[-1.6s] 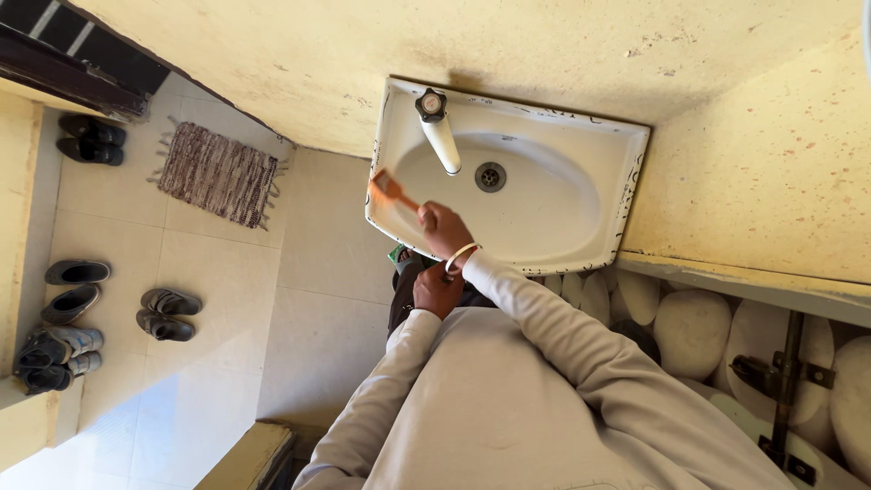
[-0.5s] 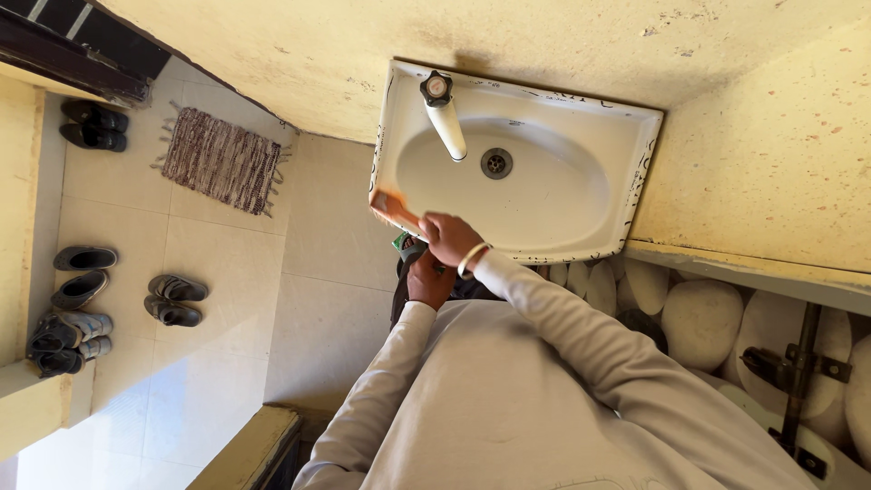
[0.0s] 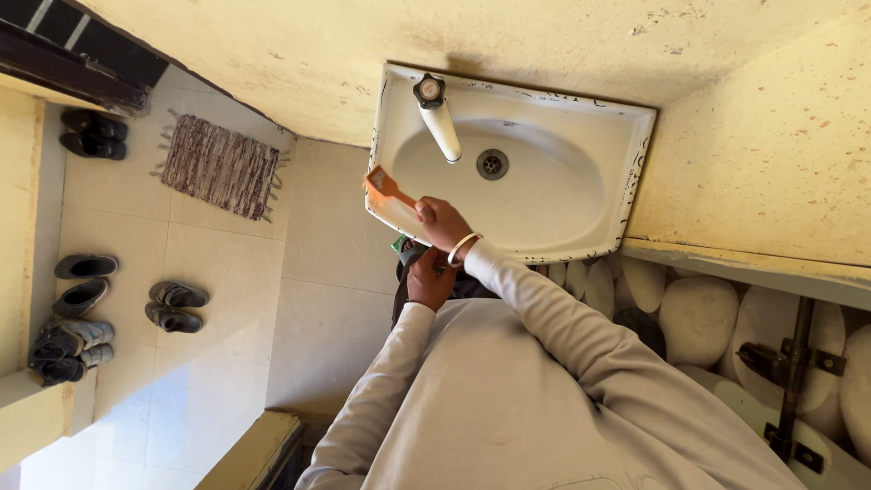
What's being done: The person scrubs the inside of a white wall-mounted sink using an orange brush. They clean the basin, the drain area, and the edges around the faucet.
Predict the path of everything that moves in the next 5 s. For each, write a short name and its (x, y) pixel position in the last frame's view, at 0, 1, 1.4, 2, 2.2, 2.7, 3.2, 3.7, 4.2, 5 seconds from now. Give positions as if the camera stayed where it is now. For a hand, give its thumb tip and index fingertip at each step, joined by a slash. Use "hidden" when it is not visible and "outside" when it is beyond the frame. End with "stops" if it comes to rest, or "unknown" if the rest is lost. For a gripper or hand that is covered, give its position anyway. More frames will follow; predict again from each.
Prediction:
orange scrub brush: (401, 196) (417, 223) (402, 188) (395, 182) (399, 171) (408, 135) (412, 105) (404, 143) (400, 121) (402, 140)
left hand: (456, 260)/(449, 255) (431, 241)/(436, 239) (415, 227)/(419, 216) (402, 212)/(398, 203) (404, 209)/(403, 199) (418, 169)/(418, 148) (411, 138)/(411, 128) (412, 178)/(408, 160) (402, 155)/(404, 144) (402, 173)/(400, 162)
right hand: (421, 206)/(423, 218) (433, 225)/(438, 238) (418, 198)/(417, 213) (404, 204)/(393, 201) (396, 188)/(391, 188) (402, 153)/(402, 158) (409, 120)/(404, 130) (410, 156)/(400, 166) (399, 137)/(397, 148) (403, 153)/(398, 164)

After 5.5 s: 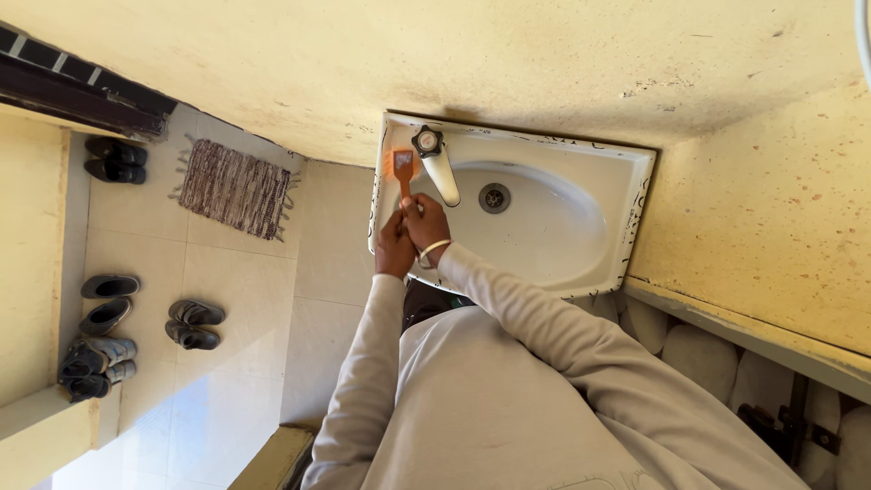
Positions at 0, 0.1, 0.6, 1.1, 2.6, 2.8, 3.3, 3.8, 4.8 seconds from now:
orange scrub brush: (406, 186) (403, 186) (402, 164) (473, 219) (514, 163) (488, 156) (491, 153) (467, 146) (501, 174)
left hand: (406, 223)/(407, 209) (402, 222)/(402, 204) (400, 199)/(401, 183) (467, 261)/(457, 247) (453, 263)/(447, 256) (451, 262)/(447, 257) (453, 264)/(449, 259) (469, 264)/(466, 259) (501, 256)/(496, 250)
right hand: (405, 201)/(403, 208) (403, 200)/(401, 208) (398, 179)/(397, 189) (475, 236)/(474, 236) (509, 170)/(510, 156) (492, 161)/(490, 150) (493, 159)/(491, 147) (474, 156)/(471, 146) (501, 184)/(503, 170)

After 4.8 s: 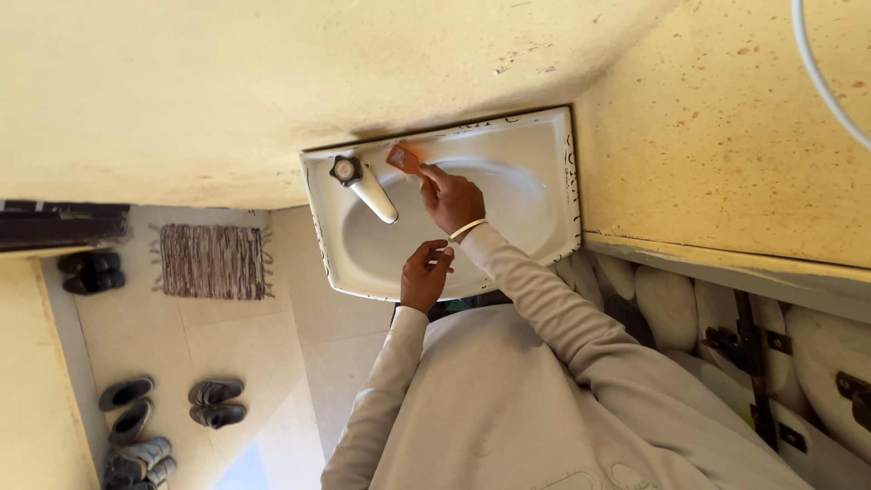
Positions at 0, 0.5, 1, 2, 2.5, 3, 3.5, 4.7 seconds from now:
orange scrub brush: (421, 173) (523, 153) (562, 146) (554, 171) (555, 205) (489, 224) (473, 227) (465, 184)
left hand: (450, 251)/(446, 245) (456, 249)/(452, 244) (457, 249)/(454, 244) (469, 249)/(463, 243) (473, 251)/(467, 245) (442, 255)/(440, 250) (430, 264)/(429, 260) (420, 272)/(418, 268)
right hand: (424, 182)/(422, 169) (522, 164)/(520, 150) (561, 155)/(563, 139) (550, 181)/(556, 165) (554, 217)/(555, 203) (492, 226)/(486, 224) (480, 227)/(470, 225) (467, 191)/(462, 183)

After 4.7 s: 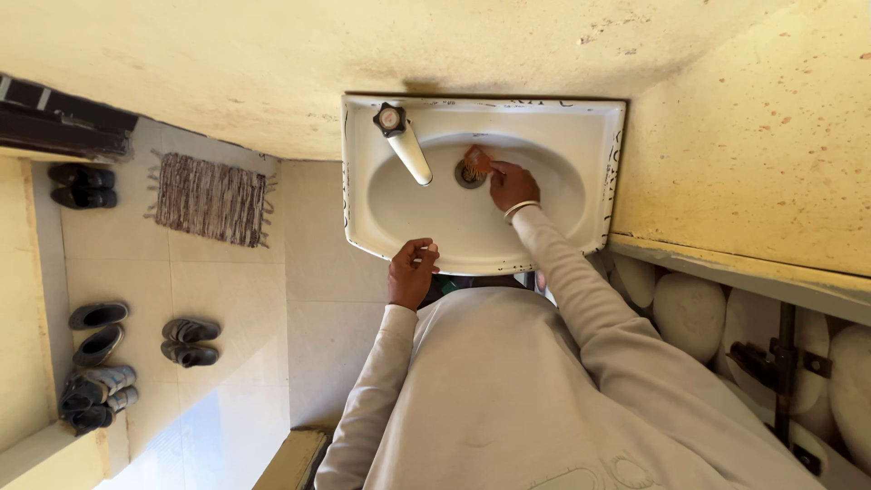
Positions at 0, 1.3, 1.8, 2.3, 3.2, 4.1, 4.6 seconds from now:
orange scrub brush: (490, 167) (436, 187) (417, 184) (414, 181) (371, 169) (362, 143) (373, 188)
left hand: (434, 248)/(431, 243) (431, 250)/(428, 245) (422, 252)/(420, 248) (406, 254)/(405, 248) (405, 249)/(404, 246) (386, 229)/(390, 228) (390, 245)/(398, 249)
right hand: (491, 175)/(487, 166) (437, 189)/(429, 182) (439, 194)/(428, 187) (432, 195)/(429, 189) (365, 170)/(364, 173) (363, 147)/(348, 154) (382, 191)/(367, 204)

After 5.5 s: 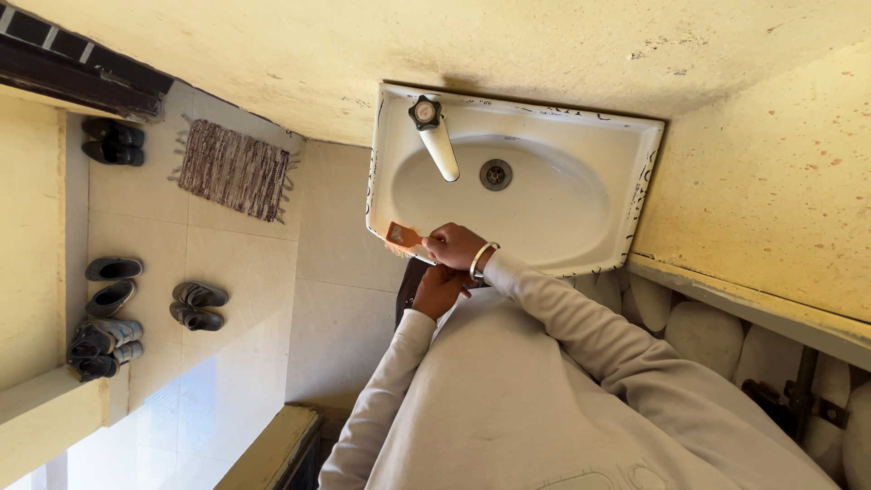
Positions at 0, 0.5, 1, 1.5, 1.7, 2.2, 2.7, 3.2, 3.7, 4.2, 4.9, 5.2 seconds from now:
orange scrub brush: (422, 242) (403, 217) (437, 207) (434, 197) (439, 194) (459, 192) (463, 203) (425, 226) (420, 228) (410, 221) (437, 231) (454, 204)
left hand: (464, 275)/(472, 276) (462, 270)/(465, 267) (470, 263)/(473, 263) (471, 263)/(474, 264) (473, 260)/(475, 261) (475, 253)/(477, 253) (479, 257)/(479, 260) (481, 270)/(479, 274) (471, 270)/(471, 274) (467, 270)/(469, 274) (470, 269)/(464, 284) (471, 272)/(464, 287)
right hand: (424, 241)/(435, 258) (406, 219)/(398, 207) (438, 207)/(430, 196) (442, 199)/(433, 196) (444, 201)/(436, 190) (460, 197)/(453, 196) (463, 203)/(458, 194) (428, 226)/(419, 214) (424, 233)/(414, 221) (417, 222)/(407, 210) (442, 231)/(433, 223) (457, 205)/(450, 199)

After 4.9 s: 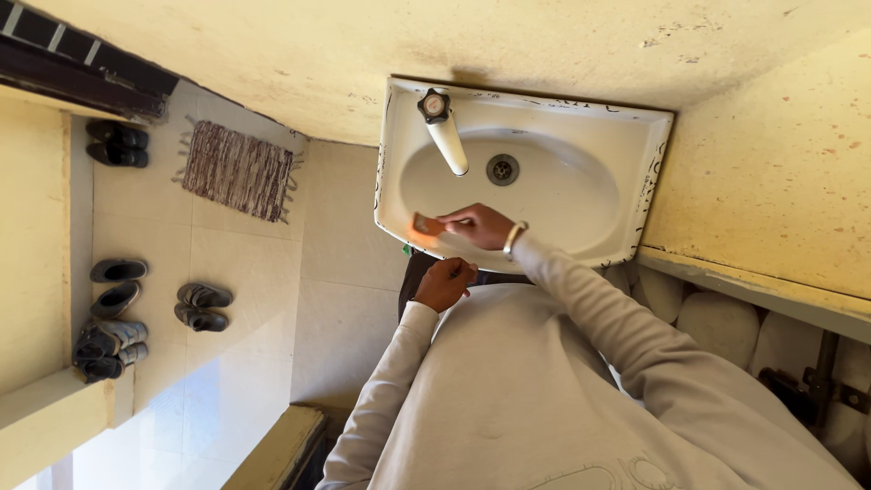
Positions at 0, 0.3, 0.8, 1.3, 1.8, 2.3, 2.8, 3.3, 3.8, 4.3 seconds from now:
orange scrub brush: (442, 227) (459, 200) (450, 204) (440, 203) (474, 176) (464, 190) (463, 181) (454, 165) (482, 173) (473, 181)
left hand: (476, 265)/(470, 279) (477, 268)/(470, 283) (472, 268)/(469, 278) (478, 264)/(473, 278) (475, 262)/(473, 270) (478, 215)/(463, 199) (458, 198)/(457, 196) (447, 176)/(444, 181) (469, 190)/(466, 191) (460, 188)/(457, 191)
right hand: (448, 227)/(438, 219) (461, 202)/(454, 195) (464, 208)/(454, 203) (456, 202)/(449, 201) (476, 188)/(469, 183) (471, 188)/(458, 185) (504, 199)/(500, 186) (546, 212)/(546, 201) (549, 208)/(550, 204) (554, 204)/(556, 201)

